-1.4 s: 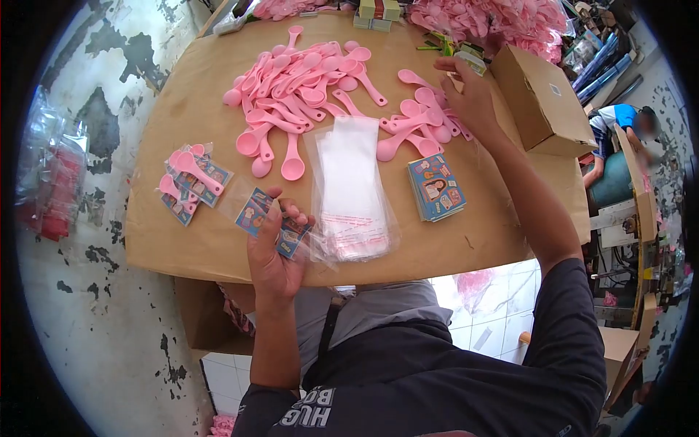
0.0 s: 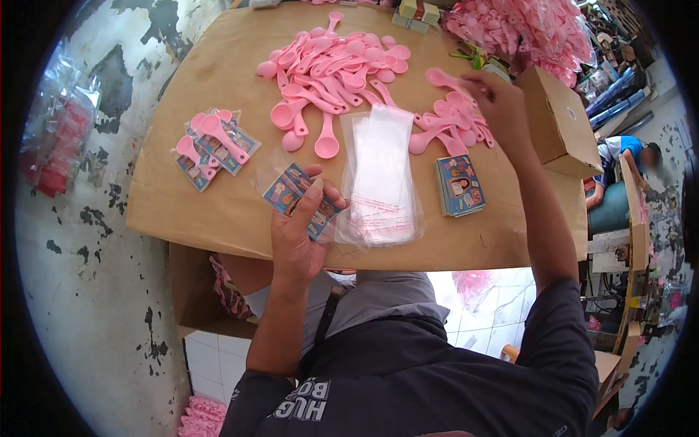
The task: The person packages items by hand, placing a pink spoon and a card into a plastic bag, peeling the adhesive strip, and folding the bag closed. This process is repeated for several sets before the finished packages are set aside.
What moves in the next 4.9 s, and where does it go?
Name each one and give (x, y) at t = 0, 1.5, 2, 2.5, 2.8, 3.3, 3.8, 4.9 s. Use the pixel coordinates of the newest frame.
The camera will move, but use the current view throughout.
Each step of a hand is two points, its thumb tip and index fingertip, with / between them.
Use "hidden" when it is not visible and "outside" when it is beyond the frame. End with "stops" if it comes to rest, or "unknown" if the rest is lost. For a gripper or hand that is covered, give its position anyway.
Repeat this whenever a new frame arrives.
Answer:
clear plastic bag: (300, 203) (350, 213) (357, 213) (343, 199) (390, 225) (397, 226) (395, 240) (393, 237)
blue illustrated card: (300, 201) (334, 201) (353, 210) (336, 193) (386, 216) (397, 236) (394, 249) (392, 244)
pink plastic spoon: hidden (357, 218) (348, 199) (330, 177) (386, 195) (394, 271) hidden hidden
left hand: (313, 186)/(317, 163) (334, 184)/(350, 156) (355, 191)/(375, 170) (351, 161)/(370, 137) (384, 177)/(419, 172) (417, 212)/(415, 173) (402, 230)/(396, 179) (407, 235)/(398, 188)
right hand: (470, 84)/(466, 75) (405, 248)/(392, 229) (399, 240)/(407, 213) (444, 239)/(441, 226) (427, 229)/(411, 217) (414, 232)/(431, 165) (426, 195)/(432, 176) (423, 196)/(428, 182)

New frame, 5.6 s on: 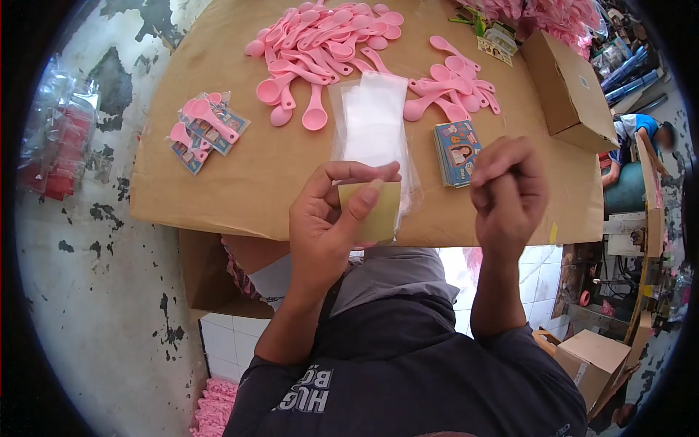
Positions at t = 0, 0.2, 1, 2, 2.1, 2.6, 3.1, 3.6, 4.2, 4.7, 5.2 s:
clear plastic bag: (370, 210) (373, 205) (398, 223) (229, 116) stops
blue illustrated card: (370, 211) (373, 205) (398, 222) (231, 117) stops
pink plastic spoon: hidden hidden (399, 262) (225, 108) stops
left hand: (375, 185)/(371, 166) (373, 182)/(372, 163) (362, 202)/(366, 195) (262, 163)/(263, 132) (312, 167)/(312, 140) (454, 212)/(448, 194) (464, 201)/(453, 186) (477, 225)/(469, 203) (487, 264)/(461, 247) (482, 271)/(460, 250) (471, 260)/(457, 241)
right hand: (495, 163)/(494, 164) (417, 184)/(411, 171) (438, 181)/(428, 189) (416, 165)/(417, 150) (394, 172)/(393, 152) (388, 206)/(380, 181) (402, 221)/(391, 192) (404, 225)/(393, 193) (395, 248)/(383, 217) (400, 269)/(385, 246) (389, 264)/(377, 238)

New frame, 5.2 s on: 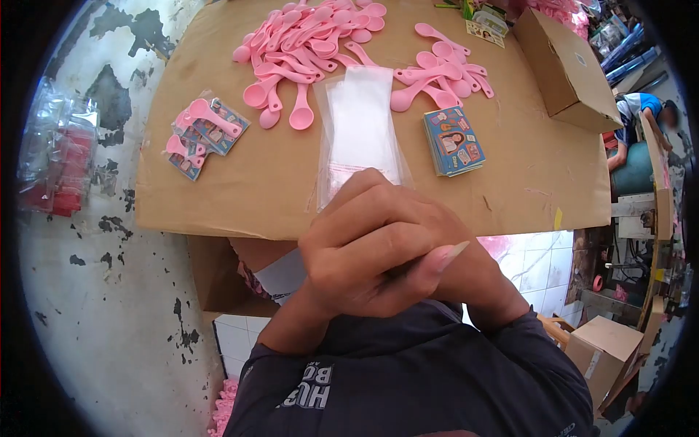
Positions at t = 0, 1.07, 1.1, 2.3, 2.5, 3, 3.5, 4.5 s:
clear plastic bag: hidden hidden hidden (354, 144) (350, 147) (336, 171) (301, 161) (333, 163)
blue illustrated card: (455, 140) (455, 140) (455, 140) (455, 140) (455, 140) (455, 140) (459, 136) (379, 188)
left hand: (453, 254)/(435, 235) (435, 266)/(437, 244) (436, 268)/(437, 248) (289, 181)/(313, 172) (302, 175)/(310, 164) (334, 165)/(357, 164) (317, 151)/(331, 134) (341, 147)/(356, 125)
right hand: (372, 260)/(355, 234) (374, 316)/(404, 294) (378, 327)/(413, 302) (380, 171)/(386, 148) (376, 178)/(377, 164) (383, 200)/(381, 180) (463, 132)/(473, 138) (397, 189)/(391, 180)

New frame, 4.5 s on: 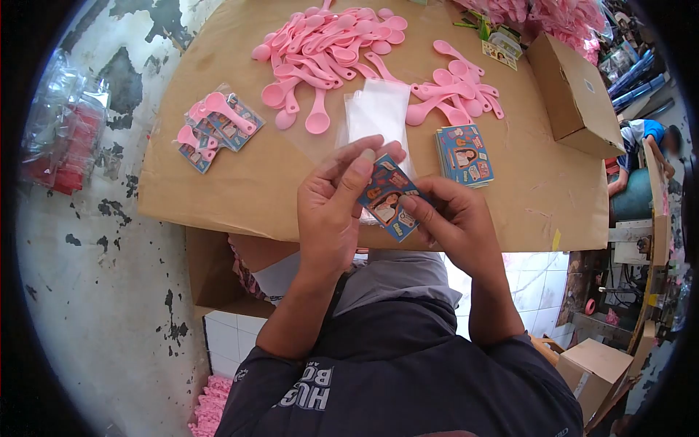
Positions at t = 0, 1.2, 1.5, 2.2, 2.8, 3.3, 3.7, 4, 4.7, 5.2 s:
clear plastic bag: (349, 169) (375, 204) (373, 216) (364, 189) (310, 159) (310, 166) (295, 157) (320, 157) (358, 174) (417, 218)
blue illustrated card: (391, 198) (382, 210) (375, 216) (360, 184) (306, 156) (309, 162) (282, 157) (308, 155) (347, 159) (395, 199)
pink plastic spoon: hidden hidden hidden hidden hidden hidden (433, 173) (361, 176) (340, 147) (398, 186)
left hand: (360, 155)/(374, 135) (340, 168)/(338, 99) (363, 191)/(394, 129) (374, 183)/(401, 139) (296, 135)/(322, 118) (290, 146)/(324, 119) (249, 151)/(276, 110) (279, 146)/(307, 109) (345, 131)/(376, 117) (350, 147)/(390, 133)
right hand: (409, 200)/(403, 191) (405, 217)/(401, 216) (396, 223)/(400, 217) (386, 209)/(408, 165) (438, 196)/(434, 184) (445, 88)/(431, 78) (480, 176)/(487, 174) (418, 188)/(419, 176) (425, 221)/(432, 196) (407, 202)/(402, 176)

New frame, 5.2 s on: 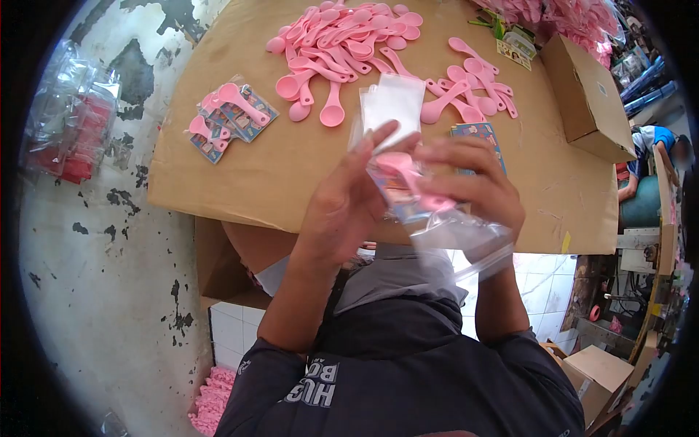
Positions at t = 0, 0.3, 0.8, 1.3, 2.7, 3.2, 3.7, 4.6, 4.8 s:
clear plastic bag: (431, 213) (407, 186) (413, 209) (422, 220) (403, 205) (417, 204) (418, 221) (253, 106) (261, 107)
blue illustrated card: (410, 193) (410, 195) (413, 217) (420, 226) (402, 205) (417, 204) (418, 220) (254, 111) (261, 110)
pink plastic spoon: (413, 180) (413, 230) hidden hidden hidden hidden (418, 263) (252, 99) (262, 100)
left hand: (366, 139)/(406, 127) (414, 166)/(420, 135) (425, 191)/(418, 142) (430, 210)/(429, 160) (409, 177)/(410, 161) (404, 177)/(411, 161) (385, 185)/(389, 178) (242, 126)/(244, 96) (320, 138)/(315, 122)
right hand: (422, 197)/(418, 170) (425, 185)/(444, 132) (450, 159)/(457, 136) (506, 144)/(517, 130) (500, 167)/(496, 164) (454, 174)/(441, 165) (466, 191)/(454, 192) (486, 156)/(491, 148) (494, 147)/(508, 144)

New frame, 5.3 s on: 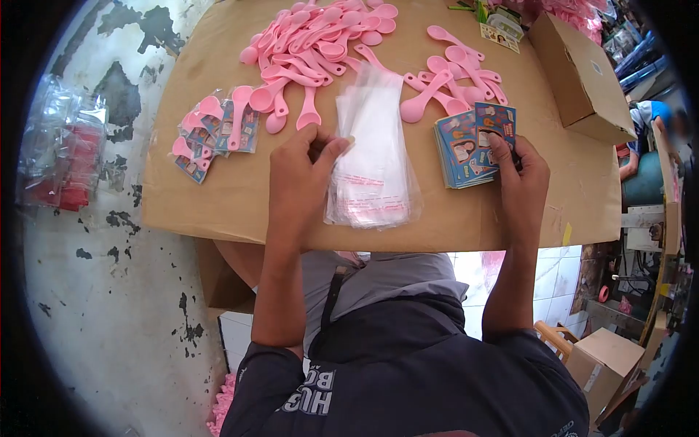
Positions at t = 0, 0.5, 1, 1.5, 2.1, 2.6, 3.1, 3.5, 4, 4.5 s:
clear plastic bag: (363, 142) (365, 157) (315, 159) (329, 166) (350, 148) (368, 189) (376, 199) (366, 194) (318, 187) (294, 189)
blue illustrated card: (495, 133) (387, 187) (395, 201) (368, 202) (346, 162) (360, 197) (358, 199) (337, 194) (298, 187) (282, 184)
left hand: (346, 140)/(336, 148) (323, 143)/(325, 149) (306, 148)/(308, 126) (329, 156)/(336, 131) (367, 166)/(373, 145) (323, 140)/(295, 76) (330, 153)/(327, 86) (345, 155)/(349, 103) (314, 156)/(330, 119) (255, 164)/(278, 128)
right hand: (491, 137)/(493, 148) (407, 190)/(404, 179) (411, 194)/(409, 188) (391, 195)/(386, 189) (394, 167)/(394, 154) (392, 190)/(395, 186) (382, 183)/(395, 185) (381, 190)/(399, 197) (389, 224)/(406, 202) (474, 75)/(482, 68)

